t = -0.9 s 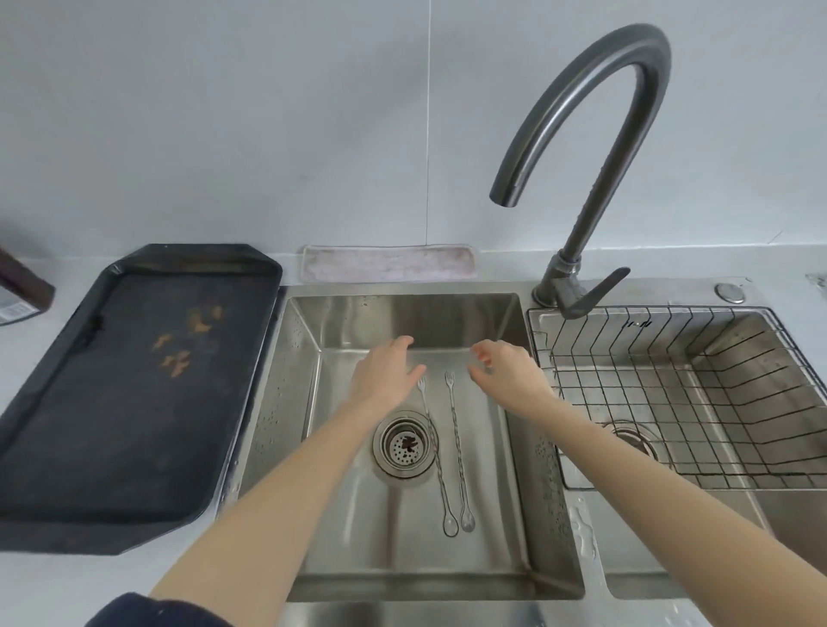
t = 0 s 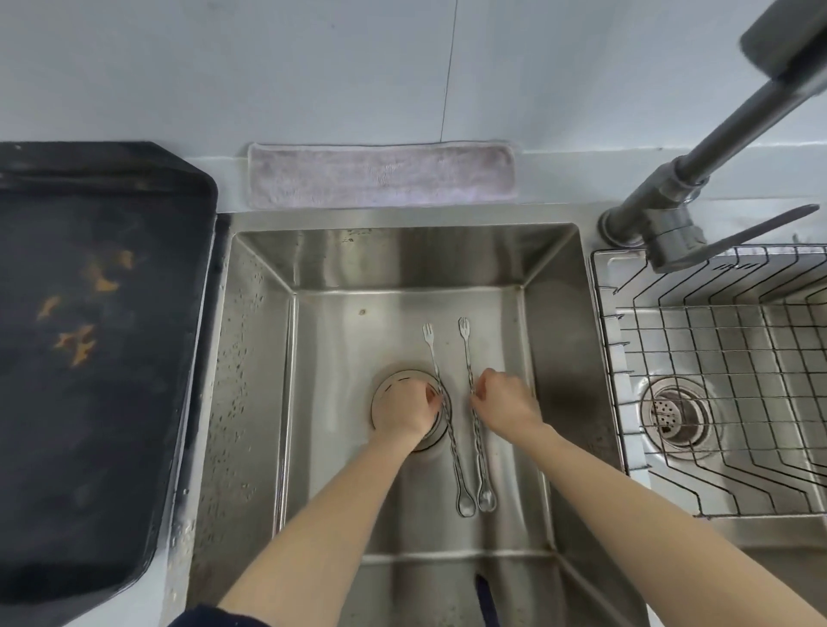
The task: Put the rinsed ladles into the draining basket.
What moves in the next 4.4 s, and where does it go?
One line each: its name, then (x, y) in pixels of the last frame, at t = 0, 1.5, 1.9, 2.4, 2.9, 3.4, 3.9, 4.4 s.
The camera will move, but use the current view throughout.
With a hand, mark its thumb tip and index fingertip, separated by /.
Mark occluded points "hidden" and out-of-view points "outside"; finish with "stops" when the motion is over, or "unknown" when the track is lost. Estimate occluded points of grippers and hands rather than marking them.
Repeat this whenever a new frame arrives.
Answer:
long twisted metal bar spoon with fork end: (448, 420) (428, 410) (425, 405) (463, 452) (631, 512) outside outside outside
long twisted metal bar spoon with fork end: (474, 414) (474, 402) (483, 392) (535, 412) (698, 469) outside outside (771, 364)
left hand: (442, 392)/(425, 407) (426, 387)/(433, 399) (426, 377)/(428, 374) (460, 374)/(459, 371) (595, 404)/(585, 399) outside outside (798, 295)/(778, 295)
right hand: (476, 390)/(482, 389) (477, 390)/(475, 389) (489, 375)/(481, 364) (524, 374)/(518, 357) (666, 408)/(657, 387) outside outside (772, 355)/(740, 340)

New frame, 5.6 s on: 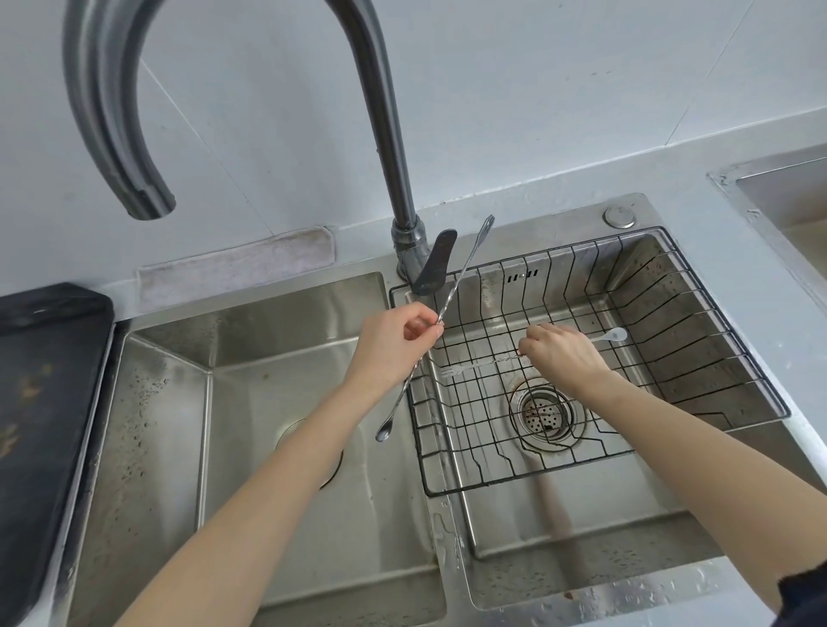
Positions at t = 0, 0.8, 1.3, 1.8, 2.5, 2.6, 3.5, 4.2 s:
long twisted metal bar spoon with fork end: (435, 328) (435, 333) (436, 324) (410, 314) (486, 352) (520, 361) (555, 382) (548, 390)
left hand: (442, 322)/(441, 324) (440, 327)/(439, 329) (440, 317)/(438, 319) (417, 315)/(419, 314) (484, 350)/(494, 352) (503, 362)/(512, 368) (511, 399)/(524, 373) (501, 409)/(513, 387)
right hand: (542, 348)/(524, 341) (542, 350)/(525, 344) (504, 334)/(501, 333) (433, 369)/(430, 368) (542, 368)/(538, 364) (568, 364)/(562, 358) (596, 375)/(589, 371) (585, 377)/(578, 376)

